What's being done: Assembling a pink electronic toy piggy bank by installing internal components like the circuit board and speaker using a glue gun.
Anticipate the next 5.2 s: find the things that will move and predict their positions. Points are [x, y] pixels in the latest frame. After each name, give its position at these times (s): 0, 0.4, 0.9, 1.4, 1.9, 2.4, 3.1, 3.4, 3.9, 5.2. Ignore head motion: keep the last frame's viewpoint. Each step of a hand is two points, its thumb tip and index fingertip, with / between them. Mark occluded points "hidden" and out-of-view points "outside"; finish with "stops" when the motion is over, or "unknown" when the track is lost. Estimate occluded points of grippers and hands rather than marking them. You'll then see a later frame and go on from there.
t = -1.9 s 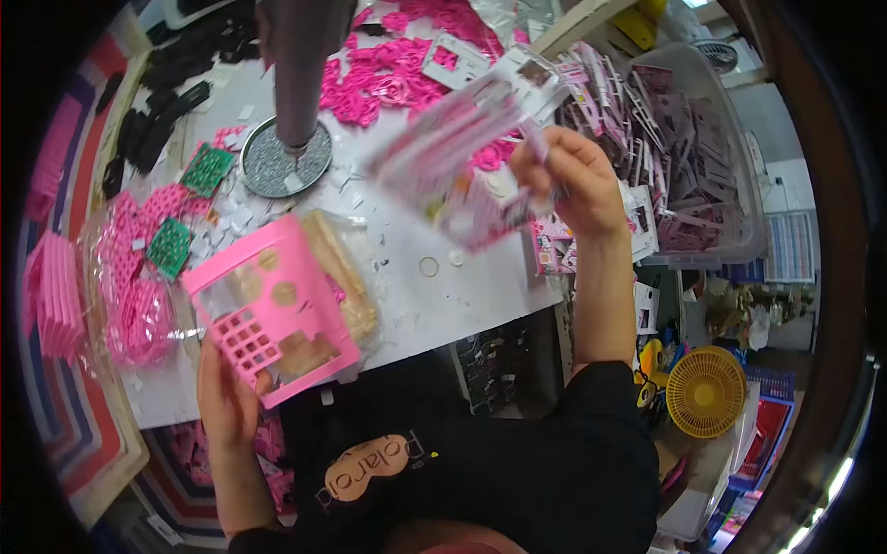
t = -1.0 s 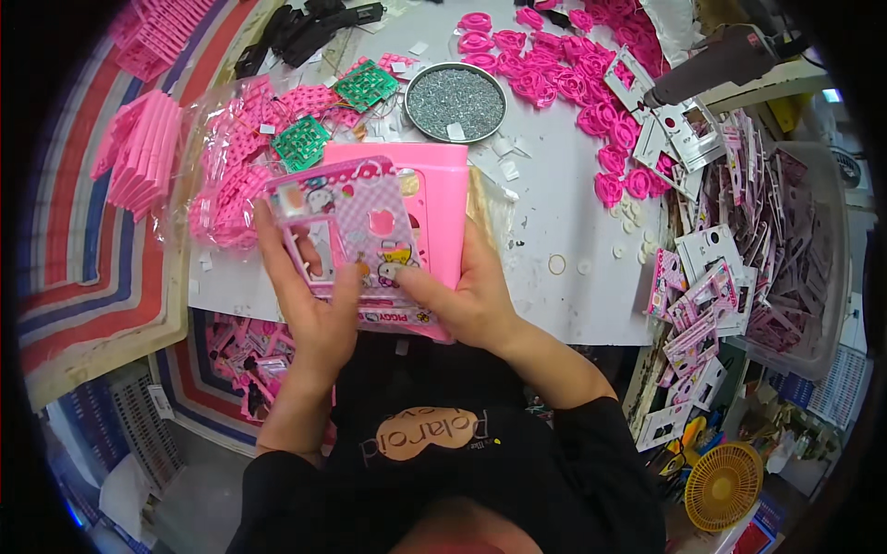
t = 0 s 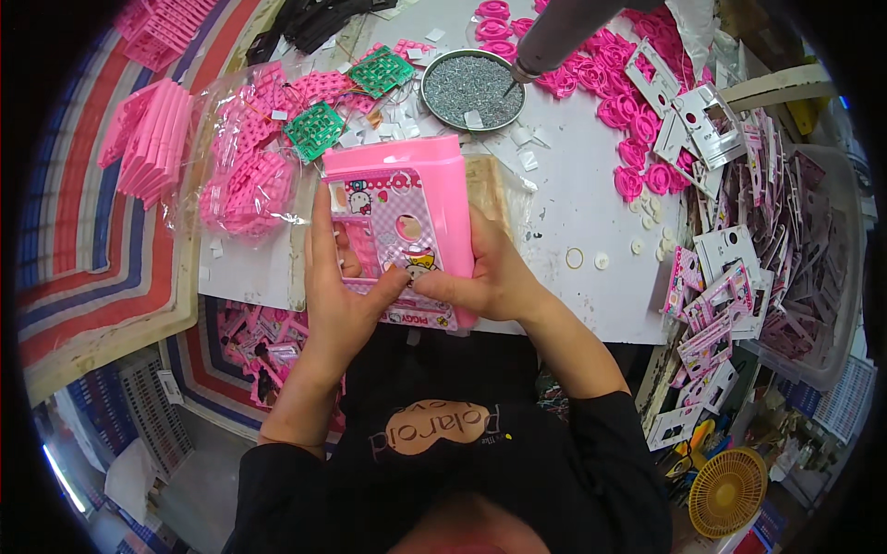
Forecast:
pink plastic piggy bank panel: [409, 224] [385, 222] [393, 221] [412, 217] [437, 217] [443, 231] [449, 237] stops
Hello Kitty printed faceplate: [388, 247] [371, 238] [384, 240] [404, 237] hidden hidden hidden hidden hidden hidden
left hand: [405, 264]/[322, 183] [301, 215]/[317, 194] [291, 188]/[329, 188] [321, 236]/[350, 250] [363, 244]/[366, 201] [395, 315]/[407, 268] [445, 326]/[458, 274] [446, 326]/[459, 274] [436, 320]/[449, 272] [437, 318]/[451, 268]
right hand: [412, 285]/[412, 196] [428, 305]/[410, 221] [440, 310]/[426, 234] [451, 304]/[441, 233] [501, 205]/[484, 166] [482, 243]/[471, 185] [542, 139]/[536, 128] [534, 106]/[531, 97] [652, 233]/[669, 214] [631, 234]/[635, 209]

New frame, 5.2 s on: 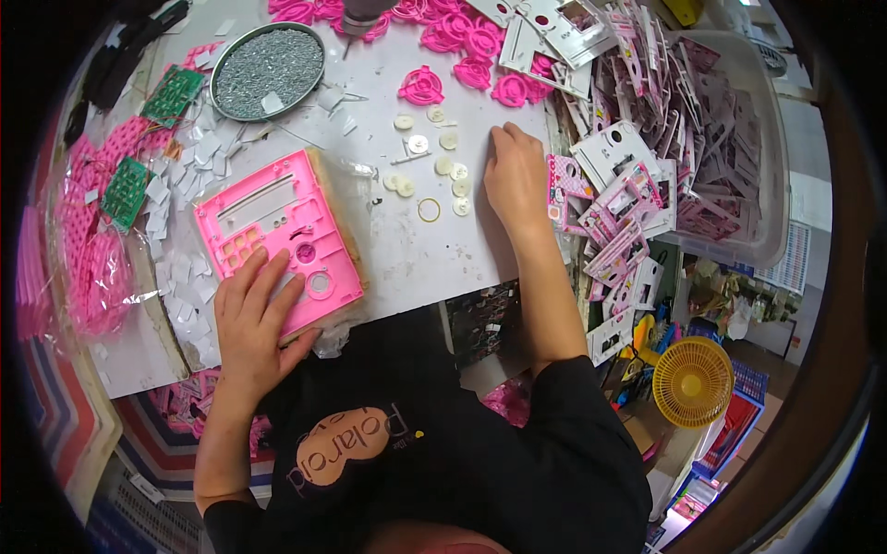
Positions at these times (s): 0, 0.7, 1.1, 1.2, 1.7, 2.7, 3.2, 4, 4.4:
gray electric screwdriver: [364, 14] [364, 14] [364, 14] [364, 14] [364, 14] [364, 14] [364, 14] [576, 140] [554, 225]
small white plastic disc: [449, 140] [432, 140] [422, 120] [423, 121] [315, 278] [308, 261] [305, 253] stops
left hand: [307, 329]/[296, 276] [307, 332]/[297, 279] [310, 301]/[303, 267] [312, 300]/[308, 272] [315, 296]/[310, 317] [303, 325]/[290, 287] [247, 87]/[247, 89] [305, 272]/[298, 261] [309, 298]/[302, 288]
right hand: [493, 158]/[491, 130] [432, 128]/[437, 120] [430, 114]/[433, 113] [424, 114]/[430, 111] [323, 275]/[306, 256] [312, 243]/[329, 235] [312, 243]/[324, 227] [316, 247]/[276, 144] [302, 364]/[298, 270]

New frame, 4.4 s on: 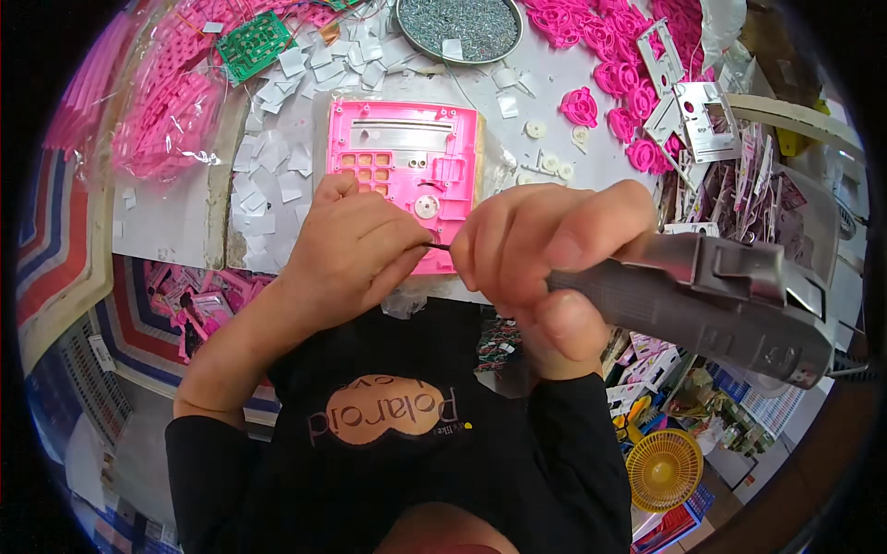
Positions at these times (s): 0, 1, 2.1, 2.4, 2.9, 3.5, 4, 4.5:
gray electric screwdriver: [679, 298] [678, 202] hidden hidden hidden hidden hidden hidden
green and brown circuit board with wires: [254, 46] [254, 46] hidden hidden [105, 179] [134, 189] [159, 180] [232, 171]
pink keypad button sheet: hidden hidden outside [336, 9] [380, 7] [360, 178] [359, 174] [345, 200]
left hand: [415, 252]/[420, 239] [375, 167]/[385, 147] unknown
right hand: [550, 335]/[574, 244] [564, 210]/[577, 121] [636, 101]/[770, 117] outside outside [379, 223]/[369, 204] [358, 297]/[349, 189] [291, 187]/[305, 178]

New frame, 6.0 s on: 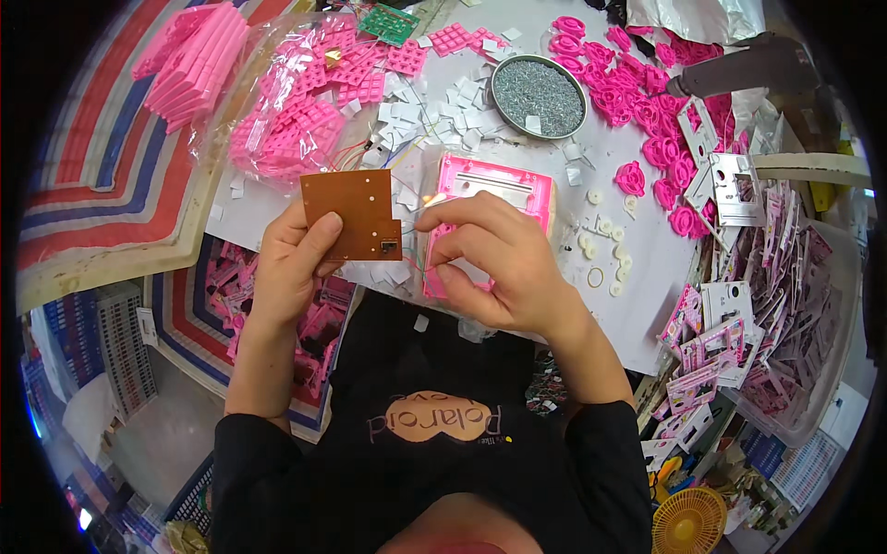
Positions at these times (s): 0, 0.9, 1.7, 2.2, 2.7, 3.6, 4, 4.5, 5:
gray electric screwdriver: [746, 71] [746, 71] [746, 71] [746, 71] [746, 71] [746, 71] [738, 77] [708, 99] [676, 175]
green and brown circuit board with wires: [349, 216] [344, 221] [456, 339] [472, 239] [470, 228] [469, 219] stops
left hand: [331, 218]/[352, 200] [309, 213]/[344, 183] [441, 352]/[458, 335] [437, 331]/[439, 265] [407, 329]/[413, 265] [443, 307]/[457, 248] [506, 171]/[502, 155] [550, 82]/[534, 78] [490, 245]/[487, 234]
right hand: [441, 269]/[445, 256] [392, 269]/[390, 252] [467, 363]/[439, 298] [482, 213]/[474, 199] [474, 203]/[463, 189] [467, 282]/[468, 232] [741, 62]/[744, 43] [687, 68]/[681, 42] [642, 211]/[651, 169]

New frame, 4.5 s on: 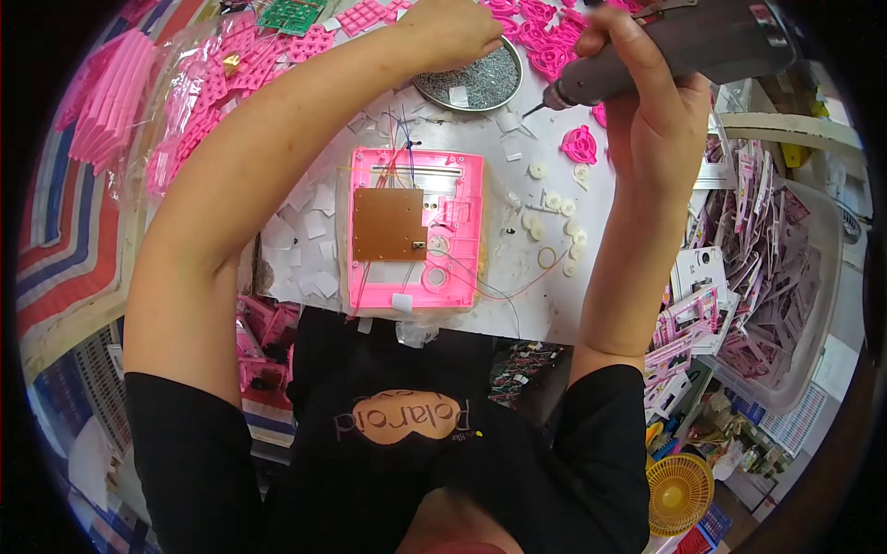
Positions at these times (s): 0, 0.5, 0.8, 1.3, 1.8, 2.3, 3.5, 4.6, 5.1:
gray electric screwdriver: [672, 53] [663, 218] [624, 337] [624, 320] [618, 329] [588, 204] [648, 284] [528, 289] [587, 289]
left hand: [479, 47]/[461, 45] [412, 247]/[406, 237] [402, 279]/[400, 267] [394, 280]/[388, 272] [399, 281]/[394, 272] [394, 265]/[380, 261] [433, 258]/[433, 240] [366, 241]/[359, 231] [380, 270]/[373, 256]
right hand: [640, 16]/outside [580, 210]/[592, 149] [537, 392]/[585, 303] [543, 371]/[590, 292] [497, 368]/[548, 297] [451, 190]/[484, 164] [553, 332]/[570, 255] [362, 290]/[388, 266] [390, 329]/[410, 269]

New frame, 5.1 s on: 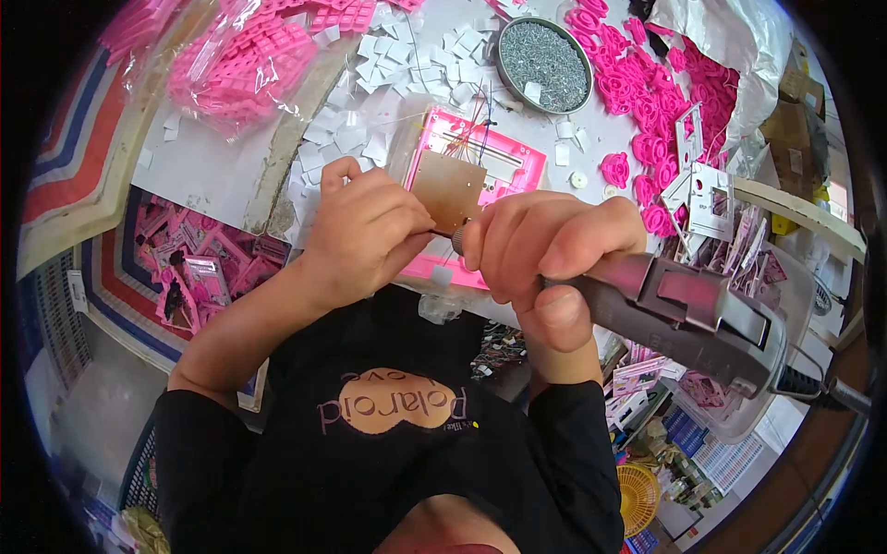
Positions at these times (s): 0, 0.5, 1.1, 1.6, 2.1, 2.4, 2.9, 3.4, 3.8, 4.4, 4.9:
gray electric screwdriver: [644, 302] [617, 187] [672, 129] [752, 133] stops
left hand: [423, 237]/[425, 221] [397, 272]/[387, 254] [435, 285]/[439, 265] [421, 238]/[417, 233] [420, 238]/[420, 231] [407, 226]/[416, 217] [411, 237]/[416, 225] [412, 233]/[414, 227] [431, 237]/[439, 229] [438, 257]/[432, 238] [425, 258]/[429, 241]
right hand: [549, 308]/[566, 253] [440, 156]/[486, 138] [508, 133]/[557, 65] [444, 233]/[444, 220] [443, 232]/[444, 225] [445, 234]/[448, 228] [446, 234]/[451, 227] [448, 230]/[453, 220] [454, 250]/[460, 235] [451, 253]/[457, 243] [445, 257]/[452, 244]

